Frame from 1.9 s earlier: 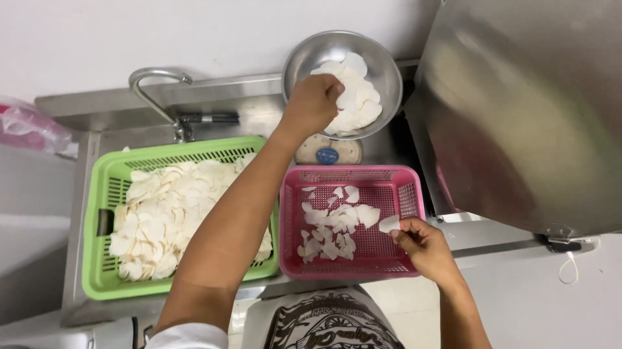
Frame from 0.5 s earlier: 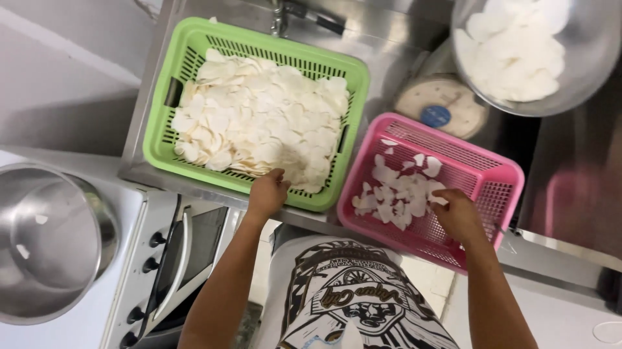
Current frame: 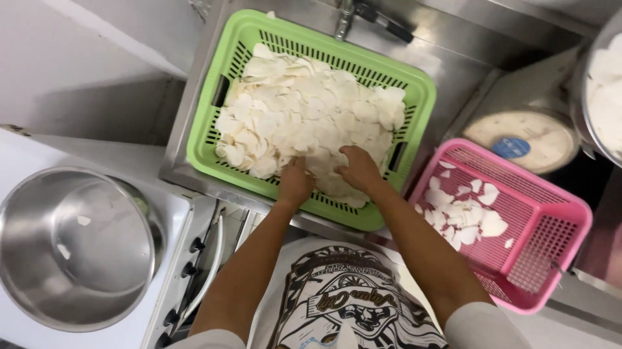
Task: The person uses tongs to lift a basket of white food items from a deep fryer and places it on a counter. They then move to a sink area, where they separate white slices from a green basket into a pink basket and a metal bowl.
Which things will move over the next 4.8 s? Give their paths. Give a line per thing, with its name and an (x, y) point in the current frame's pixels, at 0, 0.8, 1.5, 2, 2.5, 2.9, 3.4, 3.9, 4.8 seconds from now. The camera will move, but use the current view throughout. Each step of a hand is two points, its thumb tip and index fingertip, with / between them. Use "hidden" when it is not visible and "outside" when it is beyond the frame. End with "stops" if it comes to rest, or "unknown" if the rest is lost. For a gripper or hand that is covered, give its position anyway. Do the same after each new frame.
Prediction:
handful of white slices: hidden (331, 147) hidden hidden hidden (447, 214) outside outside outside
right hand: (334, 168)/(340, 148) (324, 153)/(326, 143) unknown

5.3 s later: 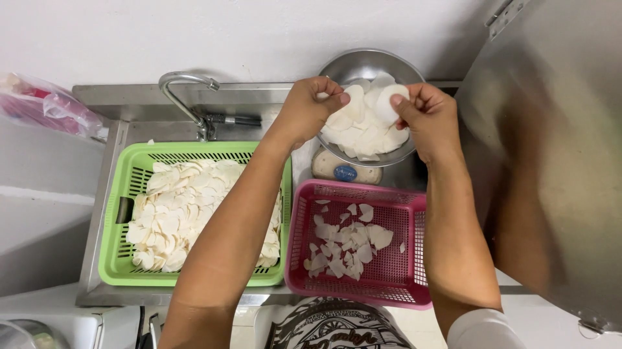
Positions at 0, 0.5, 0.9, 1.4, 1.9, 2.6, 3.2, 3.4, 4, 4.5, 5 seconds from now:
handful of white slices: (346, 105) (364, 109) (364, 103) (363, 103) (366, 108) (329, 117) (335, 118) (338, 121) (359, 124) (364, 119) (361, 111)
small white slice scrap: hidden hidden hidden hidden hidden hidden (396, 113) (365, 214) stops
left hand: (343, 95)/(342, 98) (353, 103)/(348, 105) (357, 111)/(354, 112) (357, 105)/(354, 109) (351, 102)/(349, 115) (329, 113)/(334, 100) (341, 116)/(325, 78) (345, 124)/(332, 86) (360, 122)/(356, 113) (365, 114)/(367, 119) (362, 108)/(366, 106)
right hand: (392, 98)/(396, 97) (367, 107)/(373, 97) (371, 96)/(378, 92) (372, 96)/(370, 104) (381, 99)/(380, 95) (392, 106)/(397, 94) (385, 127)/(387, 132) (378, 169)/(379, 157) (367, 119)/(371, 118) (374, 107)/(380, 96) (357, 119)/(366, 102)

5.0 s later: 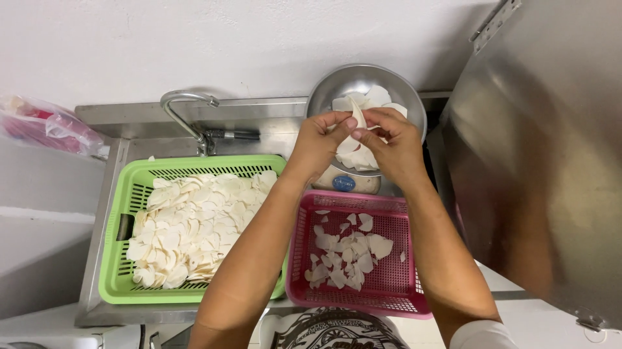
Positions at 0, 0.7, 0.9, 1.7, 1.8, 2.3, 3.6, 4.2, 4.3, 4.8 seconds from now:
handful of white slices: (357, 123) (356, 125) (355, 125) (342, 128) (354, 128) (354, 137) (336, 116) (361, 119) (361, 121) (344, 142)
large oval white slice: hidden hidden hidden hidden hidden hidden hidden (370, 105) (370, 110) (388, 96)
left hand: (358, 120)/(361, 119) (360, 124)/(357, 119) (359, 122)/(358, 119) (339, 115)/(343, 117) (345, 117)/(349, 120) (354, 125)/(353, 124) (349, 115)/(342, 98) (366, 115)/(361, 107) (368, 125)/(364, 113) (349, 118)/(352, 106)
right hand: (354, 131)/(361, 114) (354, 138)/(360, 118) (353, 137)/(359, 118) (379, 121)/(379, 104) (369, 126)/(367, 112) (365, 136)/(378, 112) (375, 104)/(400, 86) (374, 99)/(370, 109) (376, 96)/(371, 113) (392, 91)/(388, 112)

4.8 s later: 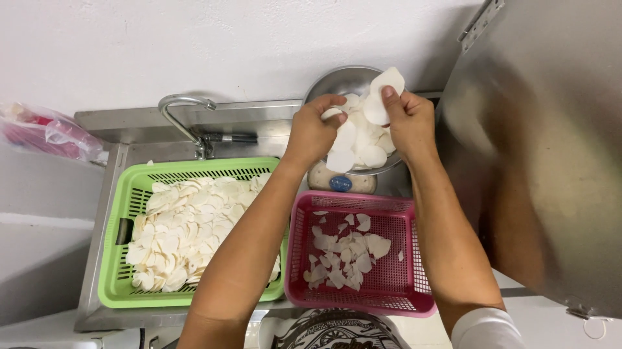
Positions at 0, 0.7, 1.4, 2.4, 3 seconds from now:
handful of white slices: (340, 141) (345, 121) (339, 115) hidden hidden
left hand: (344, 116)/(348, 105) (346, 101)/(339, 88) (339, 107)/(343, 106) (278, 131)/(274, 125) (185, 258)/(178, 251)
right hand: (387, 90)/(383, 111) (353, 123)/(358, 111) (362, 112)/(377, 92) (381, 271)/(380, 267) (228, 243)/(245, 219)

